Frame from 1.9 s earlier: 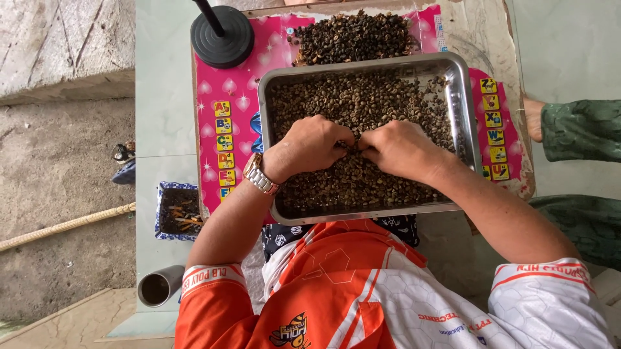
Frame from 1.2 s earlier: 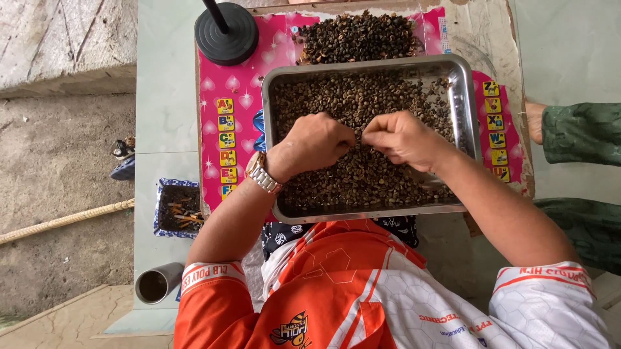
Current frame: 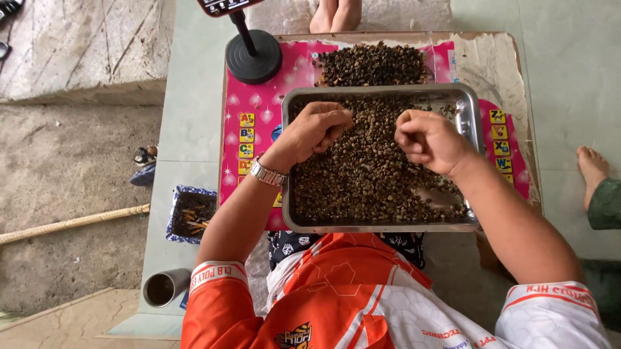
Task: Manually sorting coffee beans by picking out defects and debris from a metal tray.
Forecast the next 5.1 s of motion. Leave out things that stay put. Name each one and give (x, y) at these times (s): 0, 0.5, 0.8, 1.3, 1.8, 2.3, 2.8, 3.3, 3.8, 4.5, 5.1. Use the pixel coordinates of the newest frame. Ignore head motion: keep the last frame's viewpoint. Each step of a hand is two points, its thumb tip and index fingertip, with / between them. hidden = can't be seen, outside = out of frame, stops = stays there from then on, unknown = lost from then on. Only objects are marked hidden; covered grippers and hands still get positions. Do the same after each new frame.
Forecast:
small handful of dark coffee beans: hidden hidden hidden hidden hidden hidden (348, 157) (348, 144) (328, 146) (322, 119) (345, 138)
left hand: (344, 111)/(349, 124) (382, 30)/(381, 30) (321, 169)/(327, 160) (334, 146)/(343, 150) (349, 141)/(349, 145) (350, 139)/(347, 140) (352, 160)/(357, 160) (360, 148)/(362, 150) (336, 157)/(338, 156) (335, 133)/(336, 131) (345, 142)/(347, 142)
right hand: (403, 127)/(400, 128) (427, 19)/(403, 22) (417, 165)/(407, 153) (405, 162)/(400, 161) (424, 153)/(420, 142) (361, 180)/(358, 173) (377, 164)/(376, 162) (378, 159)/(378, 155) (374, 186)/(373, 179) (355, 145)/(355, 142) (381, 129)/(380, 131)

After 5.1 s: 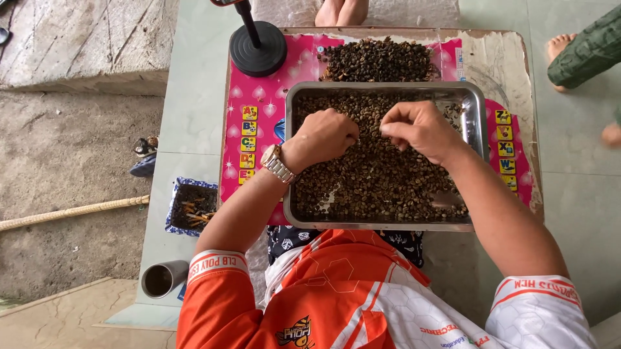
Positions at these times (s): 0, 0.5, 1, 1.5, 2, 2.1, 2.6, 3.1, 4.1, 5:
small handful of dark coffee beans: (349, 137) (348, 129) (337, 125) hidden hidden hidden hidden (343, 118) hidden (340, 140)
left hand: (348, 141)/(350, 141) (355, 135)/(353, 139) (346, 110)/(344, 119) (355, 110)/(354, 125) (355, 129)/(359, 133) (355, 129)/(358, 132) (362, 140)/(364, 137) (358, 129)/(358, 128) (351, 119)/(348, 124) (339, 145)/(341, 141)
right hand: (386, 129)/(385, 131) (405, 107)/(399, 106) (371, 140)/(370, 137) (389, 119)/(387, 119) (396, 118)/(388, 117) (397, 117)/(389, 116) (396, 103)/(389, 119) (375, 134)/(374, 133) (379, 124)/(378, 125) (394, 132)/(391, 128)

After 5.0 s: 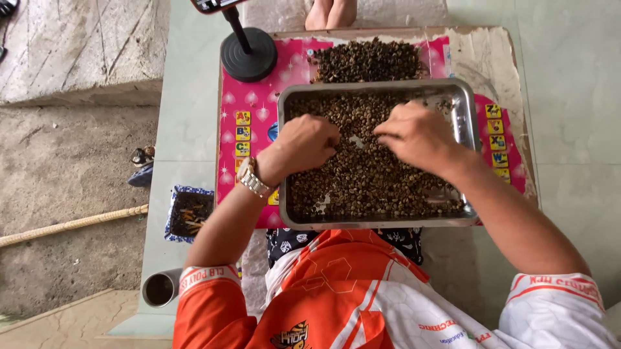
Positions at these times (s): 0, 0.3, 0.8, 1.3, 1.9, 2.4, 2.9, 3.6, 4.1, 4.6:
right hand: (385, 133)/(382, 129) (361, 141)/(361, 139) (366, 122)/(368, 124) (369, 130)/(380, 139) (392, 296)/(362, 286) (448, 173)/(441, 140) (381, 148)/(377, 144) (380, 167)/(375, 158) (376, 138)/(377, 115) (400, 151)/(389, 150)

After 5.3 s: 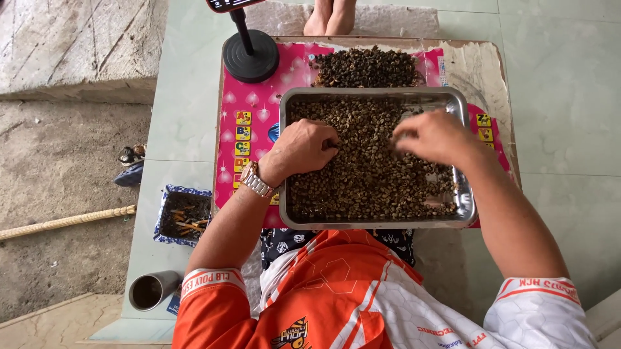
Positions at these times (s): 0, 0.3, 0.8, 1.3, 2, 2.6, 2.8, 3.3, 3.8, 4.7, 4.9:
right hand: (406, 142)/(398, 135) (407, 105)/(402, 105) (411, 123)/(412, 125) (416, 130)/(414, 131) (405, 147)/(400, 149) (410, 86)/(412, 94) (414, 59)/(409, 51) (415, 152)/(411, 147) (406, 144)/(407, 147) (434, 150)/(436, 140) (423, 149)/(420, 141)

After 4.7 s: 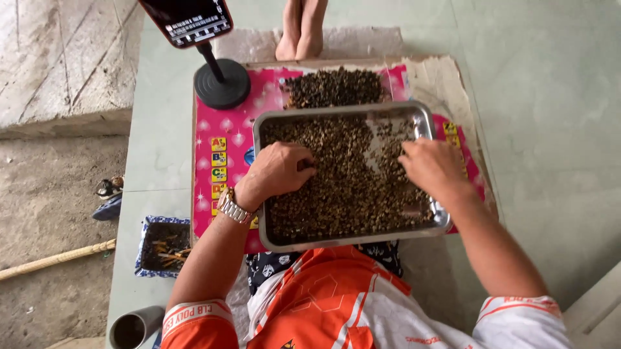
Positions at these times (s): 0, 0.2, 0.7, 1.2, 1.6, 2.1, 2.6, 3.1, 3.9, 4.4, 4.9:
right hand: (406, 156)/(407, 146) (395, 157)/(392, 149) (402, 127)/(403, 126) (398, 128)/(395, 119) (398, 127)/(392, 118) (393, 123)/(392, 121) (401, 104)/(401, 105) (383, 107)/(378, 94) (418, 121)/(416, 118) (417, 118)/(419, 117) (395, 73)/(385, 68)

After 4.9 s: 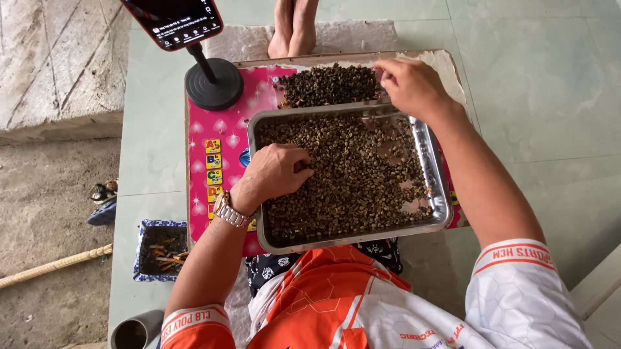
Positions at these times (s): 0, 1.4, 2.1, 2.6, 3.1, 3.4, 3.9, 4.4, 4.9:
right hand: (388, 79)/(378, 73) (388, 126)/(389, 130) (383, 117)/(378, 117) (378, 90)/(381, 97) (368, 127)/(364, 125) (366, 129)/(365, 128) (362, 106)/(355, 95) (371, 127)/(364, 119) (358, 120)/(360, 119)

